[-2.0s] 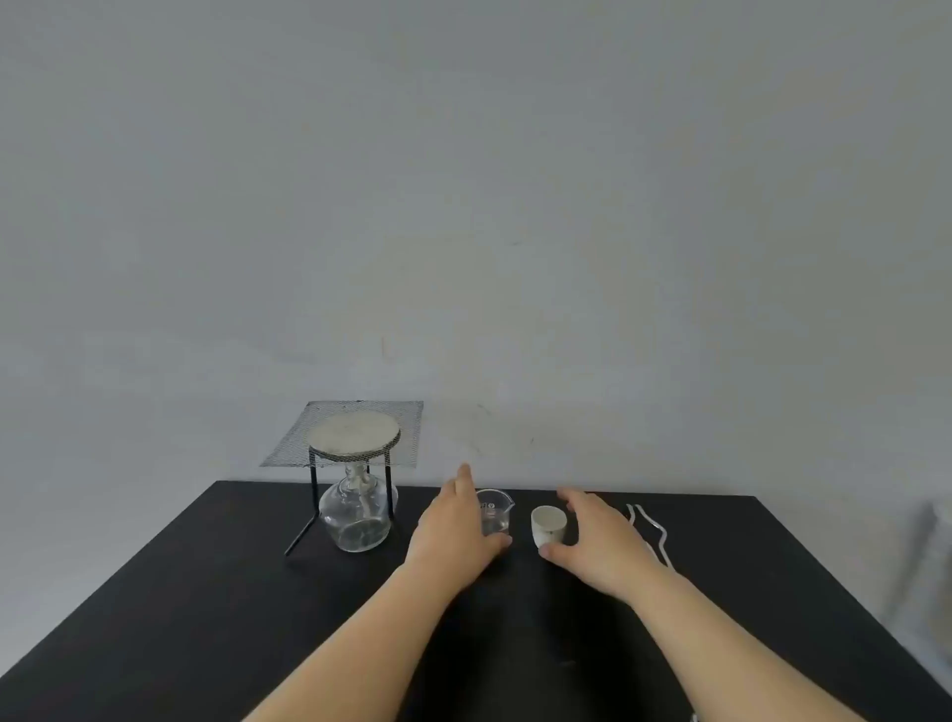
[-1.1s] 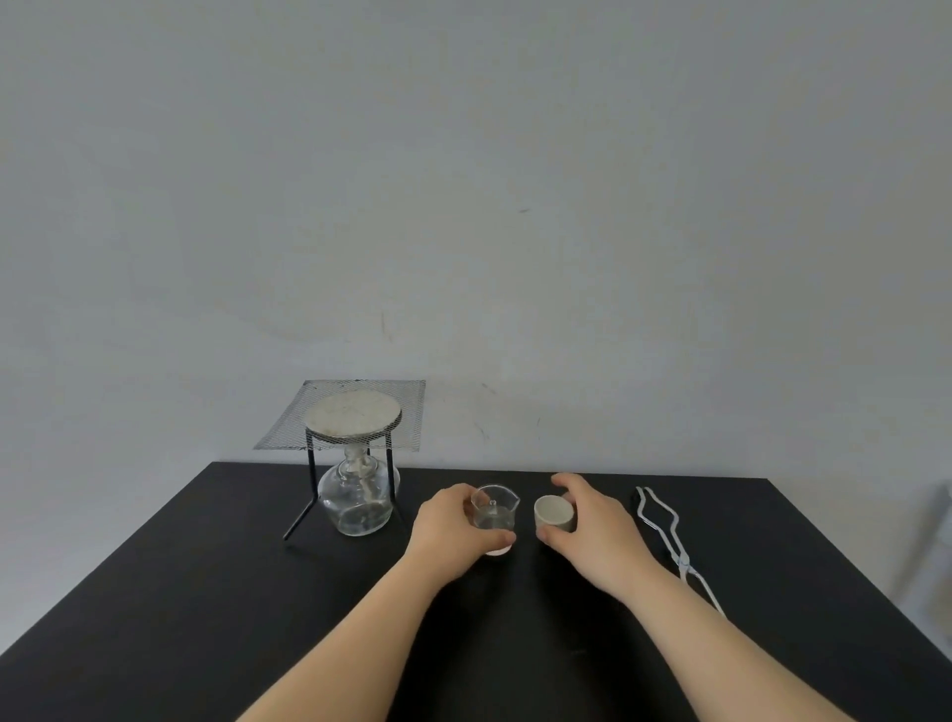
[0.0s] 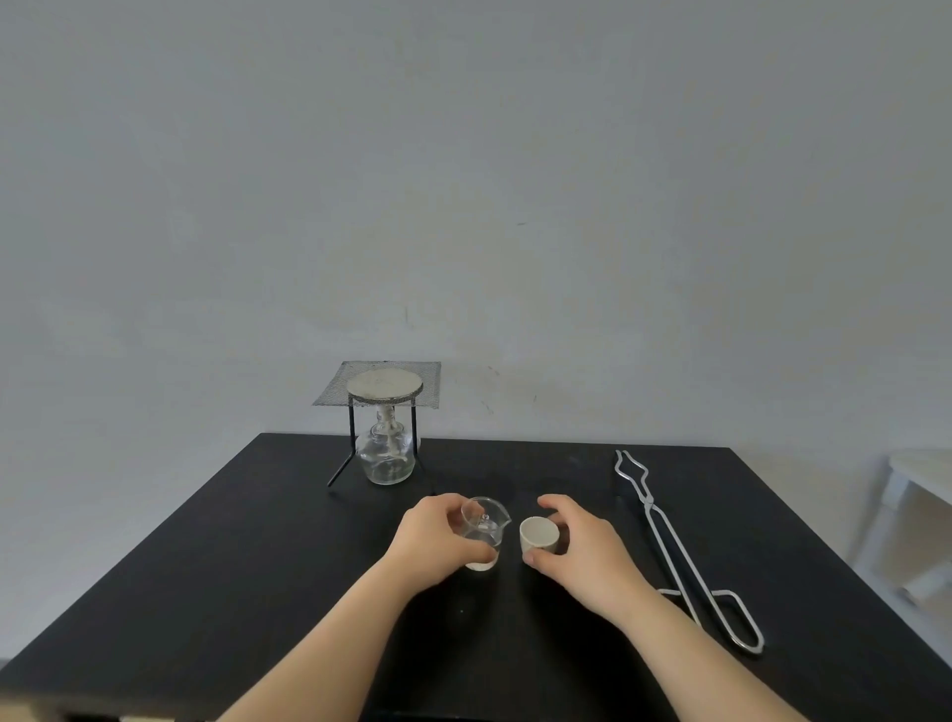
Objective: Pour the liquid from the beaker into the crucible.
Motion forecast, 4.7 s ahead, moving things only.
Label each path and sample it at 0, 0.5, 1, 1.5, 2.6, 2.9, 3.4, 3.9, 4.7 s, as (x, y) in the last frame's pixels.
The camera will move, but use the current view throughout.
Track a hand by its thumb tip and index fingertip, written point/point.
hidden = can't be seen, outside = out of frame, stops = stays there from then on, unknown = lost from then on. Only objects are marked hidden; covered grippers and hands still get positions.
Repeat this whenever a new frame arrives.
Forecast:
small glass beaker: (483, 531) (488, 519) (495, 515) (503, 512) (504, 498) (504, 499) (502, 507) (505, 500) (509, 491)
left hand: (493, 555)/(485, 520) (492, 544)/(491, 508) (498, 542)/(498, 499) (503, 537)/(508, 491) (505, 519)/(510, 471) (504, 523)/(509, 474) (501, 530)/(509, 484) (504, 523)/(512, 477) (505, 515)/(515, 464)
right hand: (521, 551)/(536, 491) (542, 576)/(541, 526) stops

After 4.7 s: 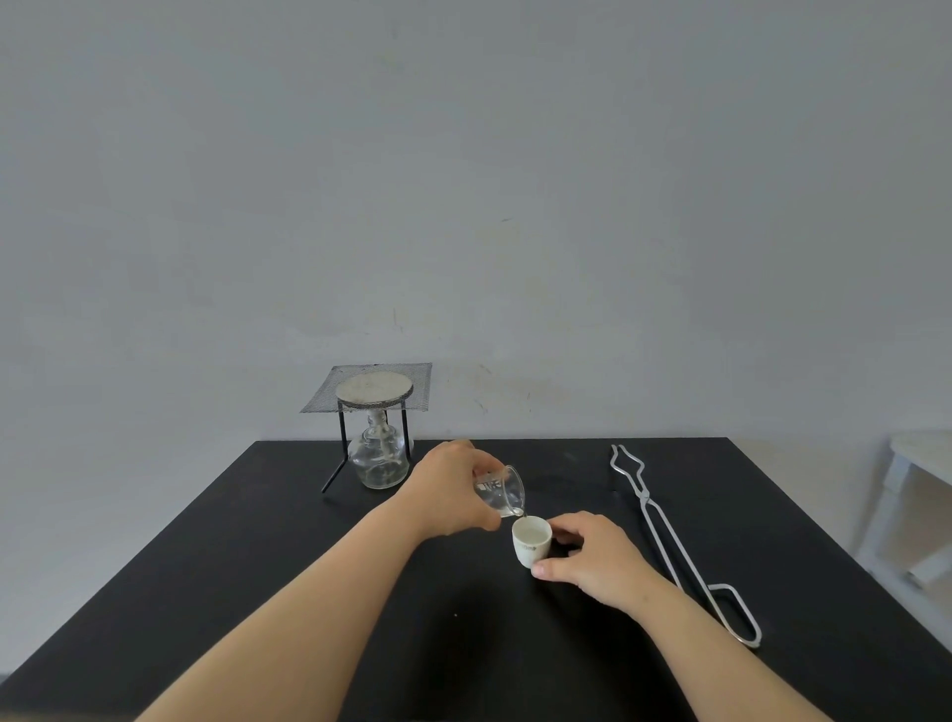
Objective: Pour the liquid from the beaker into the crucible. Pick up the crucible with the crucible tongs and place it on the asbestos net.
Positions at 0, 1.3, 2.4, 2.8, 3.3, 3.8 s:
small glass beaker: (500, 491) (503, 498) (500, 502) (489, 487) (485, 467) (477, 455)
left hand: (496, 515)/(506, 463) (500, 524)/(515, 472) (496, 526)/(503, 485) (501, 504)/(487, 475) (496, 479)/(480, 456) (487, 464)/(472, 446)
right hand: (533, 569)/(531, 526) (533, 569)/(532, 525) (534, 570)/(532, 528) (565, 573)/(535, 527) (571, 509)/(549, 500) (559, 495)/(548, 490)

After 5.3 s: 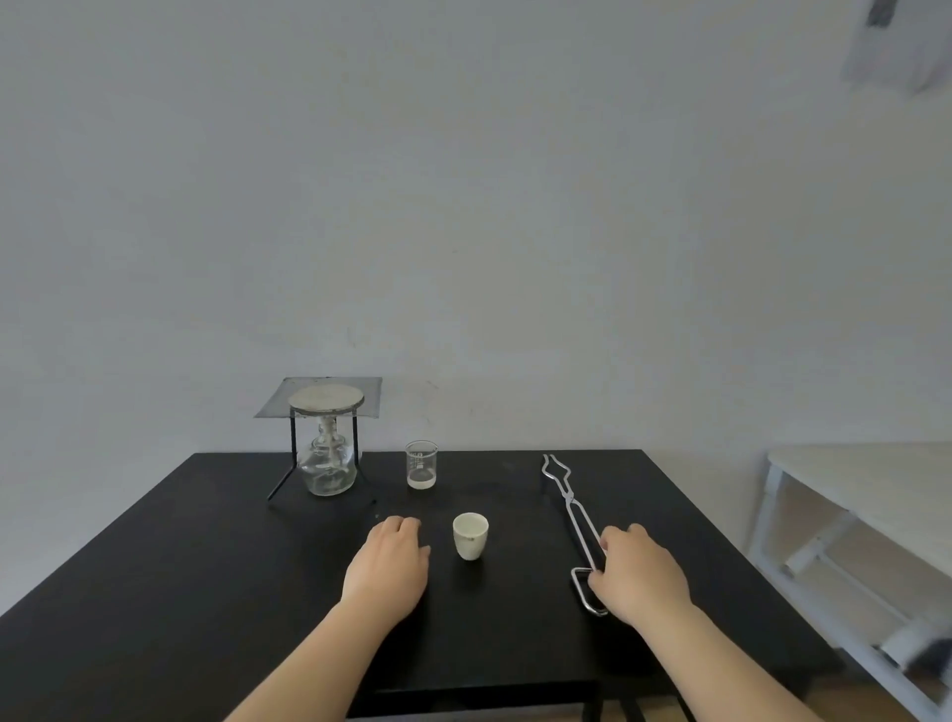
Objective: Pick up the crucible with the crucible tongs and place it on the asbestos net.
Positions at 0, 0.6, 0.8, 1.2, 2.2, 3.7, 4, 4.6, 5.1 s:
metal crucible tongs: (582, 525) (582, 525) (582, 525) (580, 522) (583, 521) (620, 519) (615, 526) (607, 520) (606, 519)
left hand: (427, 535)/(419, 513) (430, 545)/(419, 523) (429, 545)/(420, 522) (430, 547)/(420, 524) (433, 553)/(419, 521) (443, 580)/(416, 557) (443, 576)/(416, 559) (443, 576)/(418, 552) (444, 576)/(419, 551)
right hand: (589, 563)/(597, 546) (575, 559)/(595, 528) (574, 562)/(594, 531) (584, 563)/(601, 528) (622, 567)/(626, 555) (701, 577)/(690, 542) (698, 574)/(684, 548) (690, 561)/(671, 542) (680, 563)/(668, 545)

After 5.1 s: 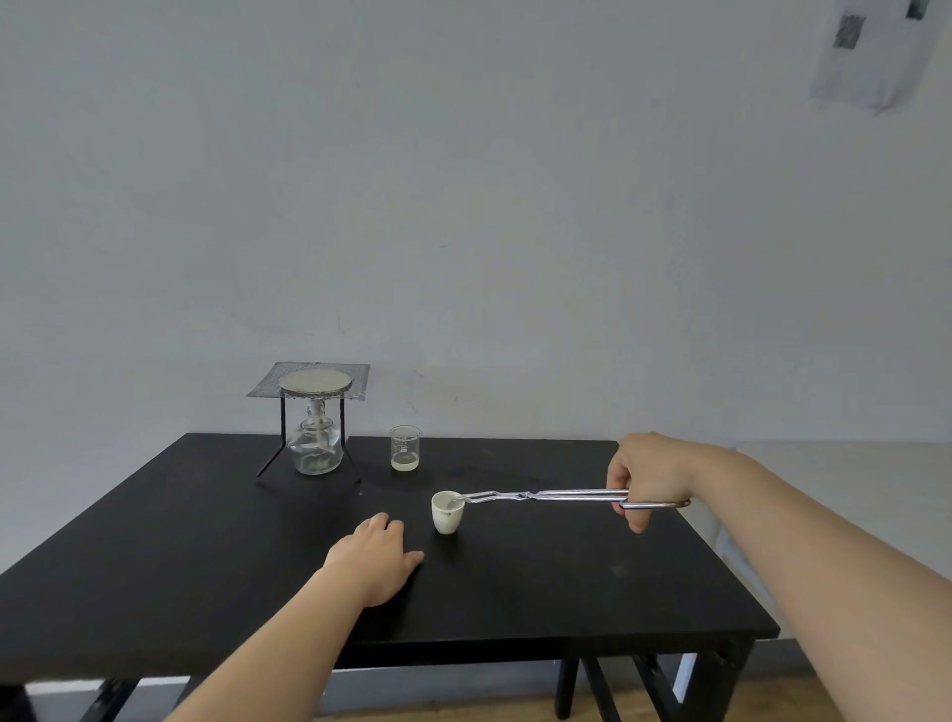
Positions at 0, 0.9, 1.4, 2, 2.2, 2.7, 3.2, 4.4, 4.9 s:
white ceramic crucible: (446, 512) (446, 512) (447, 507) (437, 498) (433, 494) (423, 469) (411, 434) (371, 363) (329, 369)
metal crucible tongs: (571, 494) (570, 489) (565, 482) (551, 471) (545, 464) (530, 433) (514, 395) (468, 315) (426, 309)
left hand: (422, 546)/(400, 525) (423, 544)/(400, 527) (421, 541)/(400, 527) (418, 538)/(398, 530) (408, 533)/(391, 521) (381, 525)/(369, 509) (362, 511)/(354, 497) (338, 491)/(334, 484) (327, 483)/(323, 477)
right hand: (634, 532)/(623, 515) (630, 517)/(617, 509) (626, 510)/(613, 502) (609, 496)/(600, 490) (603, 489)/(593, 482) (588, 452)/(576, 446) (571, 410)/(560, 405) (518, 320)/(506, 322) (469, 321)/(459, 321)

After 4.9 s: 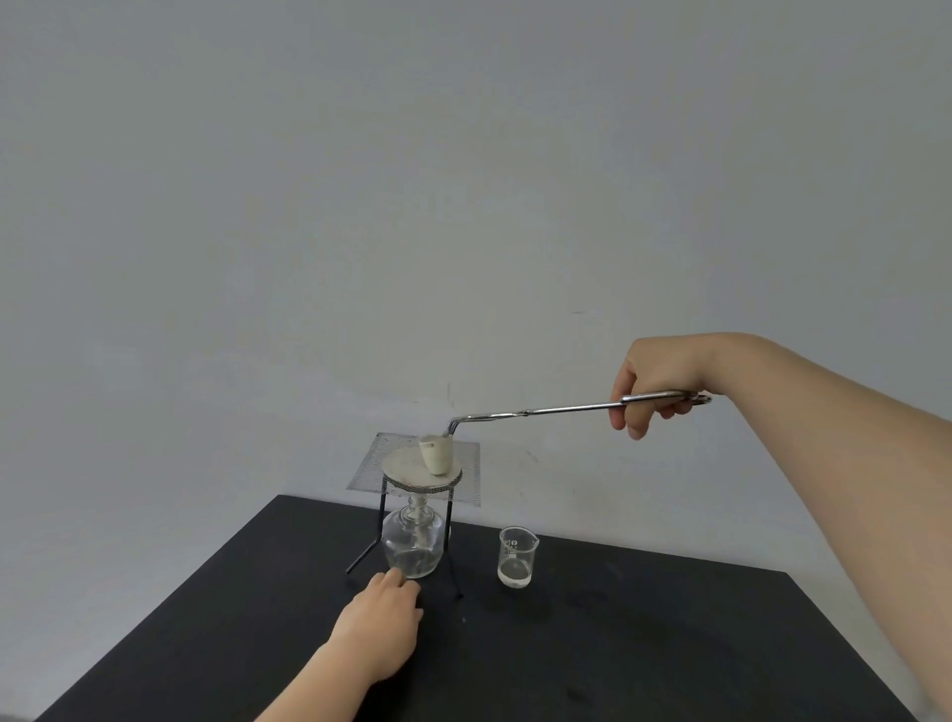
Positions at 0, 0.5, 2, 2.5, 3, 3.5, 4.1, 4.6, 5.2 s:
white ceramic crucible: (437, 454) (438, 454) (419, 448) stops
metal crucible tongs: (574, 408) (571, 410) (545, 410) (546, 412) (546, 411) (545, 408) (555, 396) (603, 397) (697, 482)
left hand: (423, 600)/(418, 584) (405, 564)/(393, 585) (408, 581)/(403, 593) (407, 580)/(405, 591) (403, 579)/(402, 591) (403, 578)/(403, 590) (404, 585)/(402, 593) (416, 597)/(409, 611) (455, 607)/(449, 616)
right hand: (634, 430)/(620, 429) (631, 427)/(617, 429) (598, 431)/(588, 424) (593, 438)/(591, 430) (595, 437)/(596, 428) (595, 432)/(594, 426) (607, 425)/(605, 416) (656, 431)/(655, 424) (750, 540)/(719, 488)

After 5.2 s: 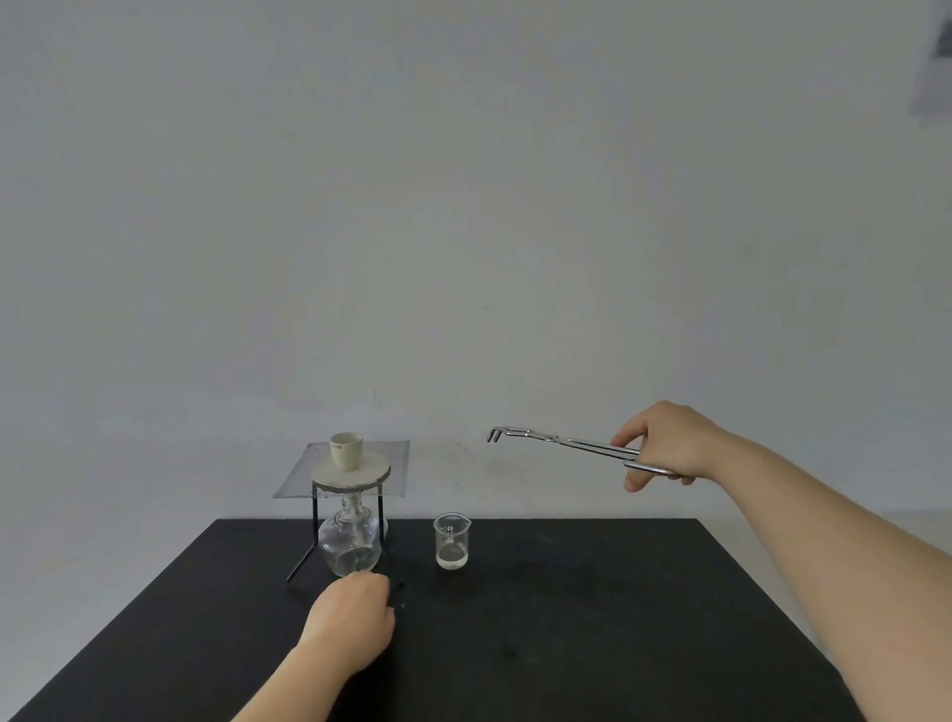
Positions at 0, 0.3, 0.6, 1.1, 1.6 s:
metal crucible tongs: (589, 447) (598, 522) (588, 563) (581, 590) (580, 588)
left hand: (392, 596)/(385, 604) (393, 609)/(385, 624) (390, 606)/(386, 621) (380, 602)/(384, 609) (379, 606)/(386, 609)
right hand: (630, 490)/(609, 450) (634, 574)/(614, 529) (621, 606)/(603, 571) (629, 654)/(622, 615) (631, 642)/(622, 621)

